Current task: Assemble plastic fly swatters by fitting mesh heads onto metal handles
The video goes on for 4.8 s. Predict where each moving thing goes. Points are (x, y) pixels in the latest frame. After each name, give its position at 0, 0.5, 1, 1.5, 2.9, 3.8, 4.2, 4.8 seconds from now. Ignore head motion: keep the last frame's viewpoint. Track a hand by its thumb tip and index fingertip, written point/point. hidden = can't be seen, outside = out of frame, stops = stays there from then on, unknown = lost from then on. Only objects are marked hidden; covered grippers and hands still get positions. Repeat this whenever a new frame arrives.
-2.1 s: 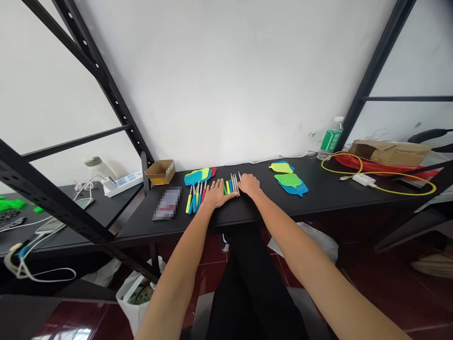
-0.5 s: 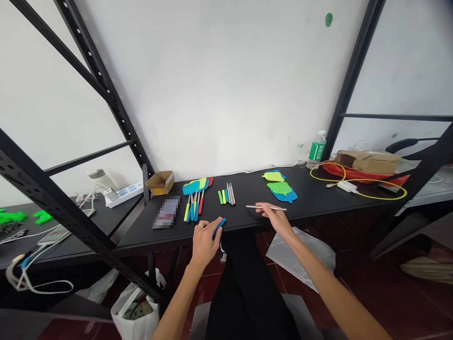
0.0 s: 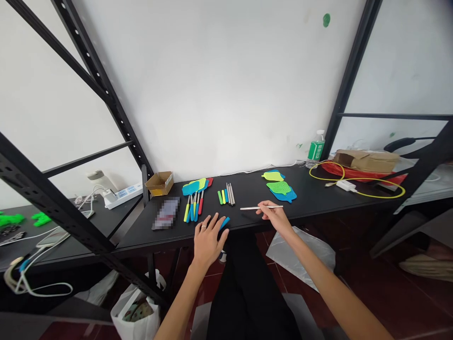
blue plastic handle grip: (224, 224) (224, 223) (224, 224) (225, 224) (225, 225) (222, 228) (218, 226) (213, 221)
silver metal rod: (260, 208) (260, 208) (255, 209) (253, 210) (251, 211) (250, 212) (247, 214) (245, 212)
left hand: (226, 230)/(226, 217) (224, 229)/(226, 218) (224, 229)/(226, 218) (224, 229)/(226, 219) (224, 230)/(227, 219) (223, 229)/(227, 222) (220, 226)/(222, 222) (212, 221)/(209, 221)
right hand: (260, 204)/(258, 207) (268, 198)/(258, 206) (263, 203)/(263, 206) (263, 203)/(263, 208) (261, 205)/(260, 205) stops

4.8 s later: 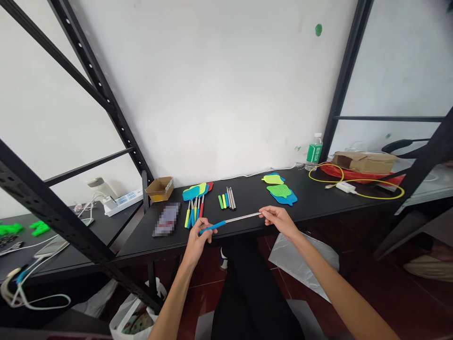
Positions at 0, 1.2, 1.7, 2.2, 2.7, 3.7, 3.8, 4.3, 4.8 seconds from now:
right hand: (262, 211)/(259, 212) (263, 210)/(263, 215) (263, 208)/(266, 221) (261, 212)/(258, 211) (262, 213)/(260, 211) (262, 210)/(263, 219) (262, 209)/(265, 221) (261, 210)/(259, 215) (261, 214)/(259, 218)

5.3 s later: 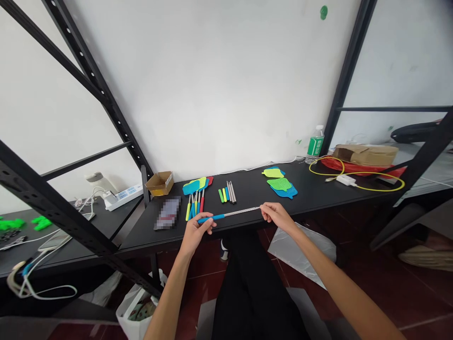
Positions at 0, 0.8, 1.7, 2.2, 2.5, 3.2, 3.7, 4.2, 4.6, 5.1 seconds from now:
right hand: (261, 206)/(265, 217) (260, 207)/(258, 208) (259, 208)/(259, 213) (260, 206)/(262, 218) (260, 205)/(262, 218) (259, 211)/(257, 211) (258, 210)/(258, 215) (258, 211)/(255, 208) (259, 212)/(257, 212) (258, 209)/(258, 217)

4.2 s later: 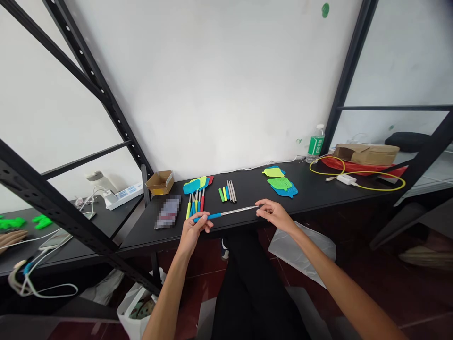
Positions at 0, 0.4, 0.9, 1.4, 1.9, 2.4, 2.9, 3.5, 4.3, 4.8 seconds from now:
right hand: (258, 210)/(255, 207) (258, 211)/(256, 211) (258, 208)/(258, 216) (258, 209)/(254, 207) (258, 209)/(257, 215) (257, 212)/(257, 210) (257, 211)/(257, 214) (257, 213)/(257, 214) (257, 210)/(258, 217) (258, 210)/(258, 218)

